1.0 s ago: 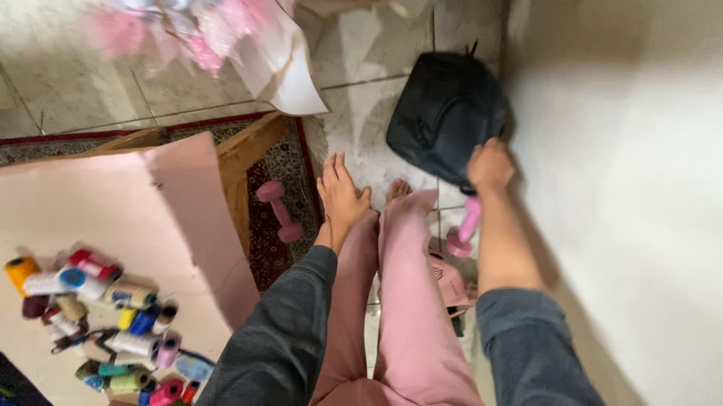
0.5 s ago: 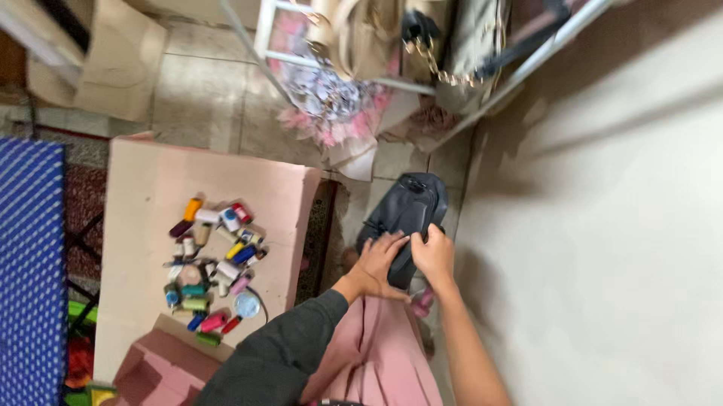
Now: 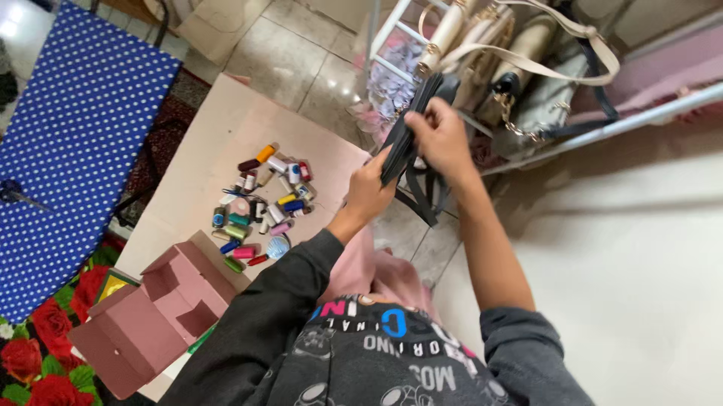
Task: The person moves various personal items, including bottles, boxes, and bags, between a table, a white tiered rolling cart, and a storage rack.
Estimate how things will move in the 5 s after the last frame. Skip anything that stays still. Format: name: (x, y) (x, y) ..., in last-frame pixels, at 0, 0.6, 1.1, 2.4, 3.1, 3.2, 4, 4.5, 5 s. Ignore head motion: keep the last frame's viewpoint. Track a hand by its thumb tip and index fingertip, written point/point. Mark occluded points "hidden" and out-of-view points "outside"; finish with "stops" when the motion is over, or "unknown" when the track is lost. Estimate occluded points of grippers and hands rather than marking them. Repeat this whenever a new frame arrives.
black smooth leather bag: (413, 130) outside outside (403, 186) stops
pink tote bag: (365, 332) (365, 332) (365, 332) (365, 332) (365, 332) (365, 332) (360, 331) (347, 395) (351, 394)
left hand: (397, 169)/(396, 143) (423, 9)/outside outside (358, 352)/(343, 390) (395, 372)/(404, 390) (390, 369)/(399, 383) (383, 327)/(394, 327) (386, 340)/(391, 333) (378, 364)/(380, 353)
right hand: (409, 113)/(416, 121) outside outside (314, 326)/(290, 337) (321, 367)/(315, 365) (320, 365)/(315, 360) (343, 341)/(336, 336) (357, 397)/(357, 389) outside

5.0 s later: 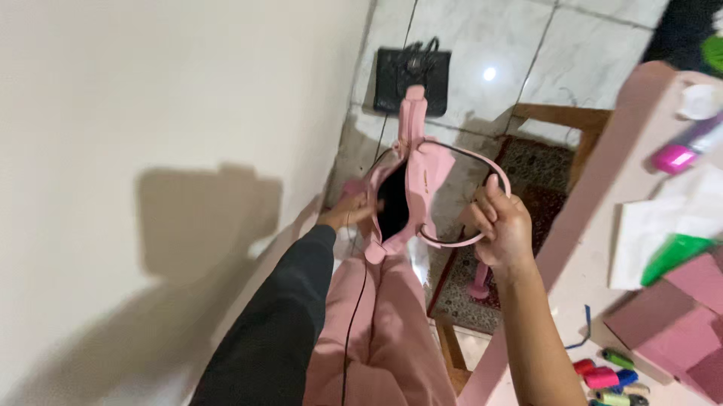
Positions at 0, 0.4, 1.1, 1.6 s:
pink tote bag: (407, 194) (487, 311) hidden outside
left hand: (372, 205)/(371, 204) (428, 268)/(440, 264) unknown
right hand: (497, 179)/(498, 220) (611, 268)/(578, 269) unknown

